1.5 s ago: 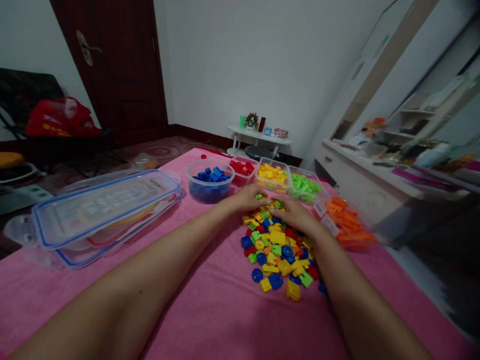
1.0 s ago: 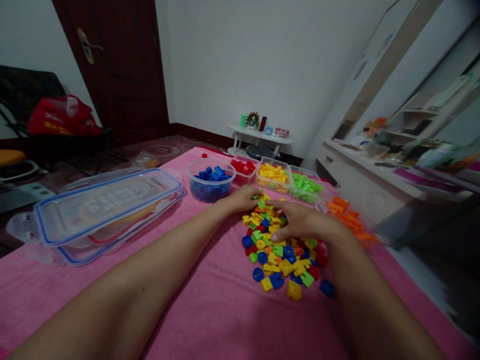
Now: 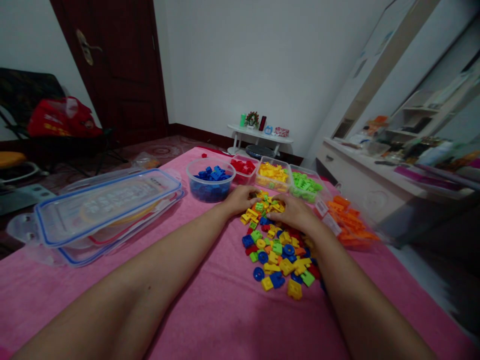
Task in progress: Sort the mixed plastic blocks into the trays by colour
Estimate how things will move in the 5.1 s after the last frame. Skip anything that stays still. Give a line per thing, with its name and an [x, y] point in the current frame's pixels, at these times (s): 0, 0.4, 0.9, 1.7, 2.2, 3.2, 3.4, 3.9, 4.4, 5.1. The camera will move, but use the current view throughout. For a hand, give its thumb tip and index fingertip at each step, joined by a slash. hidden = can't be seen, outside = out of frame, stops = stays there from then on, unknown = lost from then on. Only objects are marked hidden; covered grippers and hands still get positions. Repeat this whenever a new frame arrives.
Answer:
left hand: [261, 200]/[261, 196] [265, 194]/[261, 201] [261, 212]/[269, 204] [275, 193]/[273, 195] [268, 215]/[273, 207] [270, 205]/[272, 204] [270, 205]/[271, 205] [270, 209]/[268, 208] stops
right hand: [268, 215]/[273, 198] [276, 213]/[272, 195] [277, 216]/[278, 208] [279, 203]/[279, 201] [281, 204]/[279, 203] [273, 205]/[276, 208] [273, 205]/[275, 208] stops

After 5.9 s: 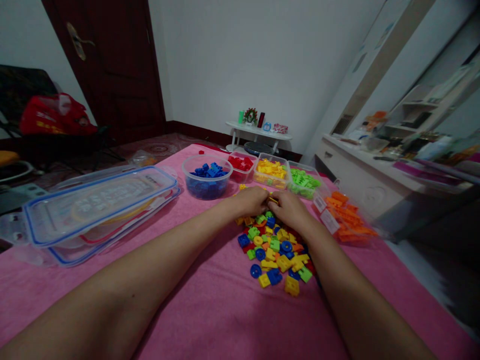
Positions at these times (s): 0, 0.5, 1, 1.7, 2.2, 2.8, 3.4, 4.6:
left hand: [267, 207]/[266, 204] [267, 207]/[266, 204] [266, 206]/[266, 204] [266, 206]/[266, 203] [264, 207]/[266, 205] [263, 204]/[264, 204] [278, 215]/[281, 203] [271, 202]/[272, 204]
right hand: [271, 203]/[269, 204] [270, 203]/[269, 204] [271, 203]/[269, 204] [270, 202]/[269, 203] [270, 206]/[269, 204] [286, 204]/[285, 207] [306, 198]/[317, 186] [313, 195]/[320, 187]

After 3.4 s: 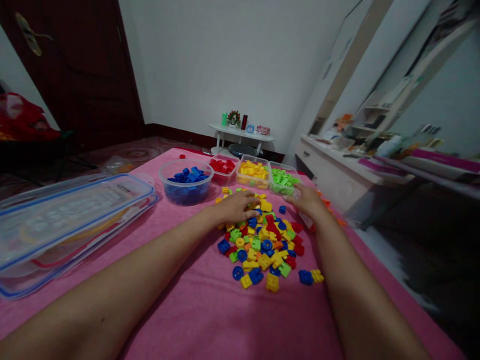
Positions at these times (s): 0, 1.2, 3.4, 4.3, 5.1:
clear tray of orange blocks: [329, 208] [319, 218] [317, 214] [315, 214] [320, 214]
left hand: [259, 215]/[262, 203] [253, 203]/[254, 204] [249, 185]/[252, 198] [269, 225]/[274, 213] [232, 223]/[237, 218]
right hand: [285, 197]/[295, 184] [290, 193]/[296, 185] [332, 208]/[335, 205] [332, 201]/[332, 200] [270, 214]/[261, 212]

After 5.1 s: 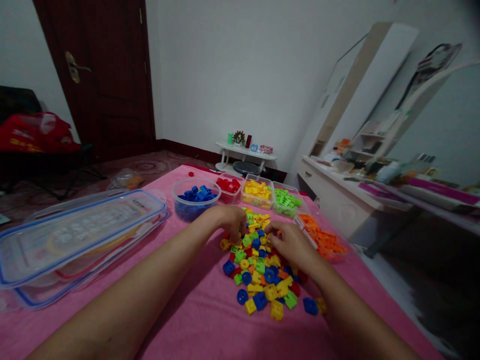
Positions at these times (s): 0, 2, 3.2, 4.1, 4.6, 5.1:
small bunch of green blocks: hidden hidden [256, 227] [259, 216] [262, 221] [279, 205]
left hand: [236, 244]/[242, 239] [271, 185]/[269, 179] [244, 234]/[246, 225] [262, 211]/[256, 214] [260, 213]/[260, 214] [247, 211]/[247, 213]
right hand: [273, 236]/[265, 233] [269, 219]/[264, 209] [259, 230]/[258, 224] [255, 218]/[253, 209] [258, 223]/[254, 214] [273, 209]/[271, 203]

